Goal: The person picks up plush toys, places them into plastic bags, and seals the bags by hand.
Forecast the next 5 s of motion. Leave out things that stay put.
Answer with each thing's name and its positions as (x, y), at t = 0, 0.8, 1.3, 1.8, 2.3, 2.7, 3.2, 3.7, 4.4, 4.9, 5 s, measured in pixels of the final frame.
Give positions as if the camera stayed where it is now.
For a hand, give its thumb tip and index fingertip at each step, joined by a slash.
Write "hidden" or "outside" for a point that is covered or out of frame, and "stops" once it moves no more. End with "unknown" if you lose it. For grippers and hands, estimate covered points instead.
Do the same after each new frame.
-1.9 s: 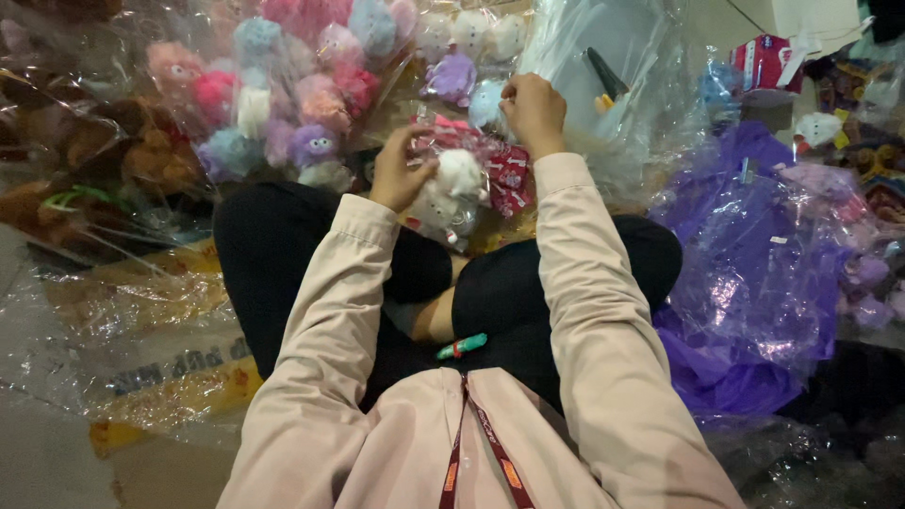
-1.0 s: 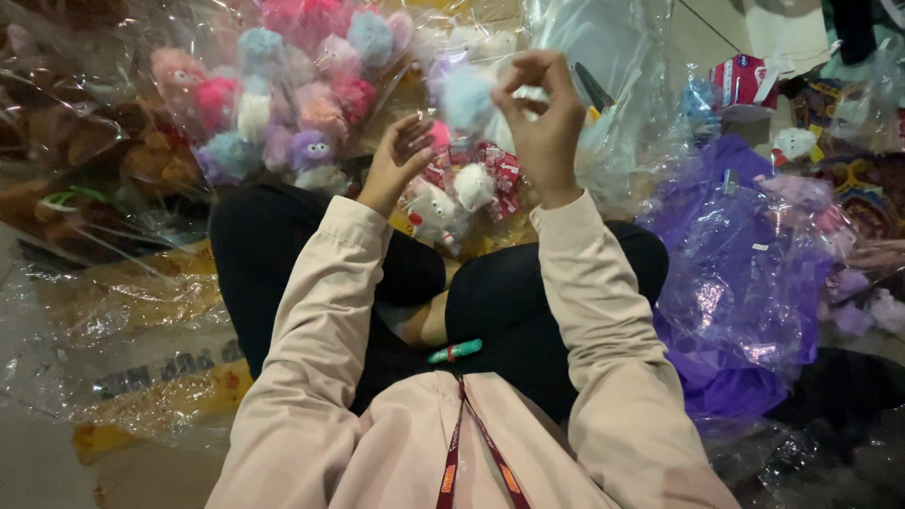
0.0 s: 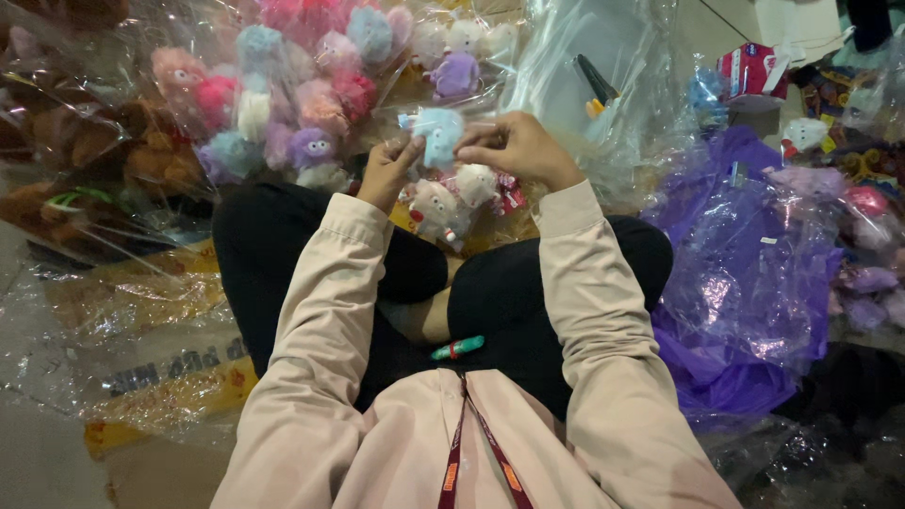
light blue plush toy in clear bag: (438, 134) (442, 145) (447, 143) (468, 126) (466, 123) (457, 120) (456, 113) (456, 110) (450, 148) (429, 130) (429, 131)
left hand: (429, 133)/(428, 147) (431, 140)/(435, 144) (428, 142)/(423, 123) (438, 151)/(424, 118) (431, 141)/(413, 108) (429, 140)/(411, 111) (430, 138)/(412, 109) (430, 144)/(414, 114) (431, 144)/(427, 117) (414, 130)/(407, 132) (414, 128)/(407, 135)
right hand: (458, 158)/(455, 150) (448, 176)/(446, 134) (437, 181)/(441, 122) (460, 165)/(459, 108) (456, 177)/(453, 121) (443, 160)/(447, 114) (449, 157)/(460, 118) (455, 144)/(467, 96) (460, 180)/(446, 138) (444, 153)/(446, 116) (443, 155)/(442, 127)

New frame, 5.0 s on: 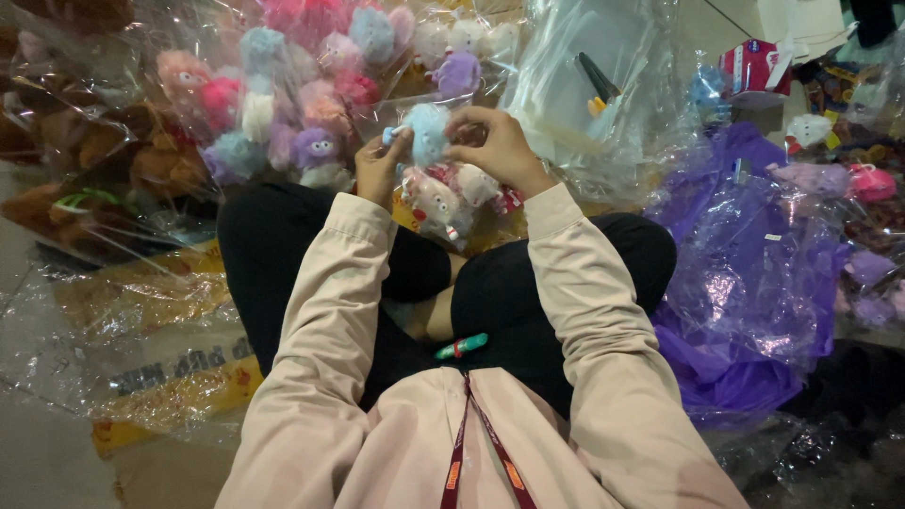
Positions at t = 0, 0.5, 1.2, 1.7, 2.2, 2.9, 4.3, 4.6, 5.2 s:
light blue plush toy in clear bag: (428, 131) (433, 128) (429, 132) (429, 134) (425, 135) (424, 138) (424, 107) (430, 147) (417, 156)
left hand: (414, 129)/(407, 136) (419, 125)/(414, 129) (440, 145)/(422, 132) (435, 143)/(418, 128) (438, 144)/(414, 124) (439, 146)/(424, 134) (397, 115)/(393, 94) (401, 122)/(403, 98) (396, 118)/(399, 129)
right hand: (442, 156)/(441, 128) (453, 143)/(448, 120) (450, 159)/(445, 114) (450, 152)/(449, 126) (447, 158)/(439, 118) (441, 157)/(435, 110) (458, 103)/(468, 102) (442, 118)/(448, 113) (442, 122)/(438, 118)

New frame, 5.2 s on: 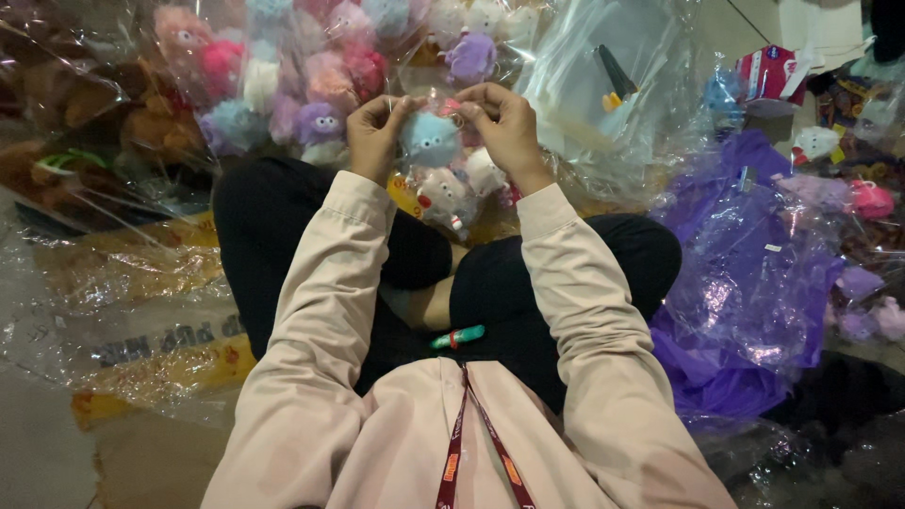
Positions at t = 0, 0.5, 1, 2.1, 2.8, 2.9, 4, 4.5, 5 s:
light blue plush toy in clear bag: (431, 140) (434, 147) (436, 150) (438, 146) (438, 150) (436, 151) (411, 134) (411, 127) (406, 129)
left hand: (412, 98)/(414, 109) (415, 103)/(415, 83) (409, 100)/(416, 103) (409, 108)/(414, 112) (441, 124)/(432, 112) (441, 122)/(434, 113) (402, 100)/(395, 98) stops
right hand: (460, 106)/(456, 101) (474, 99)/(460, 89) (479, 98)/(467, 98) (471, 109)/(458, 108) (445, 114)/(449, 106) (443, 119)/(448, 110) (521, 149)/(523, 143) (463, 153)/(463, 149) (522, 144)/(527, 144)

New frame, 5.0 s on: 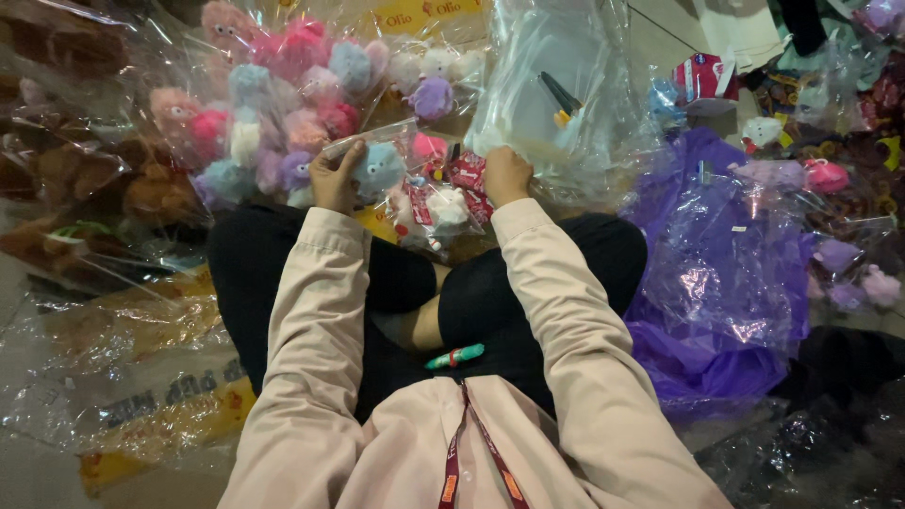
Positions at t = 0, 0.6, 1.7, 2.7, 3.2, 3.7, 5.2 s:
light blue plush toy in clear bag: (378, 167) (382, 172) (412, 197) stops
red header card: hidden hidden (437, 151) (432, 157) (433, 156) (427, 141) (419, 146)
left hand: (365, 141)/(361, 139) (368, 147)/(363, 146) (415, 168)/(414, 167) (407, 165)/(411, 162) (414, 163)/(420, 160) (414, 168)/(414, 165) (405, 166)/(411, 163)
right hand: (489, 170)/(494, 169) (489, 174)/(493, 163) (435, 159)/(441, 145) (430, 185)/(428, 168) (415, 179)/(423, 165) (422, 157)/(431, 132) (414, 150)/(415, 140)

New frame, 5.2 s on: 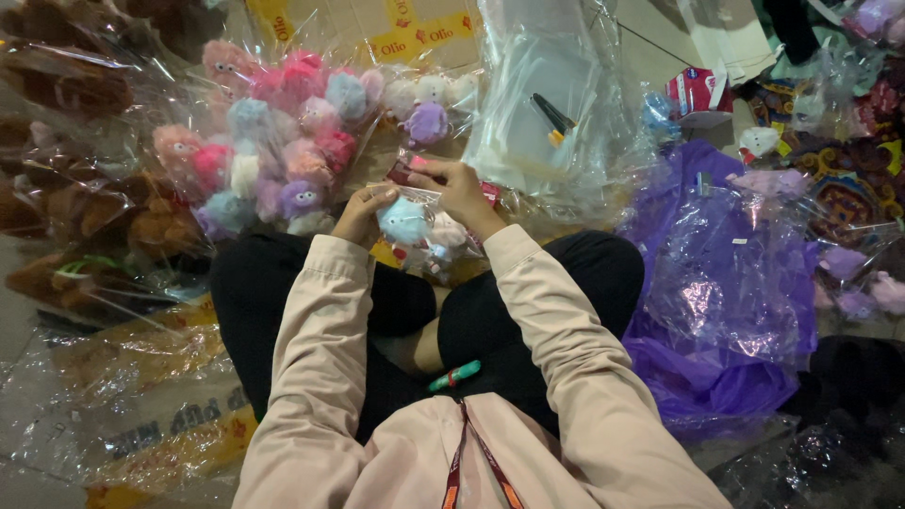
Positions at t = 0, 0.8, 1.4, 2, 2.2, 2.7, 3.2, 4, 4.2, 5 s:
red header card: (412, 173) (433, 149) (409, 176) (412, 171) (408, 168) (406, 172) (402, 181) (398, 173) stops
left hand: (398, 192)/(405, 188) (405, 188)/(398, 182) (411, 193)/(402, 192) (400, 185)/(395, 183) (396, 184)/(396, 182) (385, 183)/(380, 185) (382, 180)/(377, 185) (388, 176)/(382, 162) (391, 179)/(385, 169) (387, 177)/(380, 171)
right hand: (407, 176)/(407, 167) (436, 156)/(439, 146) (403, 188)/(401, 164) (411, 181)/(403, 159) (413, 182)/(407, 158) (410, 183)/(404, 160) (411, 187)/(404, 169) (413, 184)/(407, 155) (418, 180)/(408, 158) (545, 133)/(562, 111)

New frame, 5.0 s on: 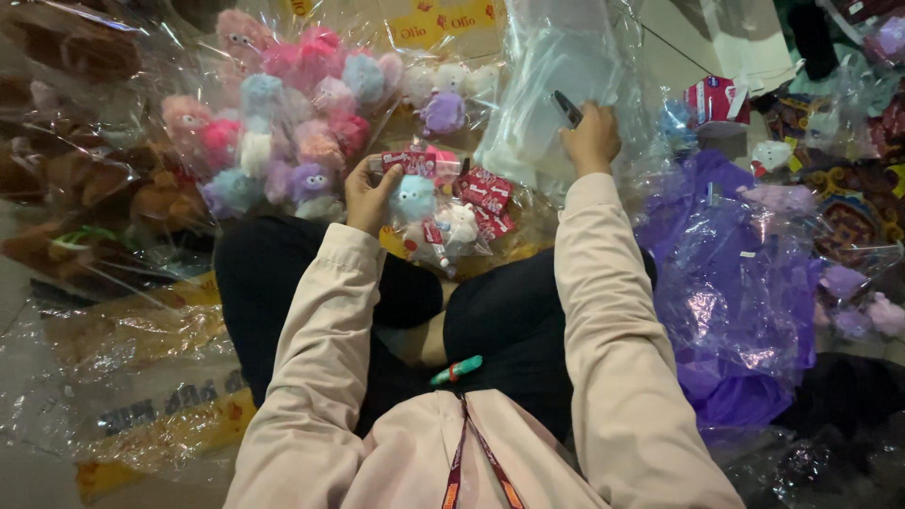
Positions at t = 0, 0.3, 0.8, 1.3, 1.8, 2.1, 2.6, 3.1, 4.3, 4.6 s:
light blue plush toy in clear bag: (413, 197) (412, 199) (415, 199) (419, 205) (422, 211) (422, 212) (425, 218) (431, 220) (434, 217) (409, 193)
black and yellow stapler: (567, 110) (566, 111) (519, 118) (472, 155) (460, 156) (451, 162) (448, 168) (453, 163) (490, 121) (556, 81)
red header card: (410, 164) (407, 164) (415, 166) (423, 173) (418, 176) (417, 176) (420, 184) (425, 180) (432, 184) (392, 159)
left hand: (401, 165)/(394, 159) (398, 167)/(390, 161) (407, 168)/(399, 160) (414, 174)/(407, 165) (422, 179)/(412, 170) (418, 180)/(412, 173) (445, 201)/(428, 188) (432, 181)/(423, 192) (428, 184)/(419, 175) (390, 157)/(371, 138)
right hand: (562, 131)/(581, 110) (570, 129)/(584, 114) (504, 130)/(515, 121) (452, 167)/(469, 144) (445, 169)/(452, 151) (438, 173)/(441, 156) (431, 181)/(446, 169) (430, 179)/(449, 173) (471, 133)/(487, 127) (544, 100)/(559, 91)

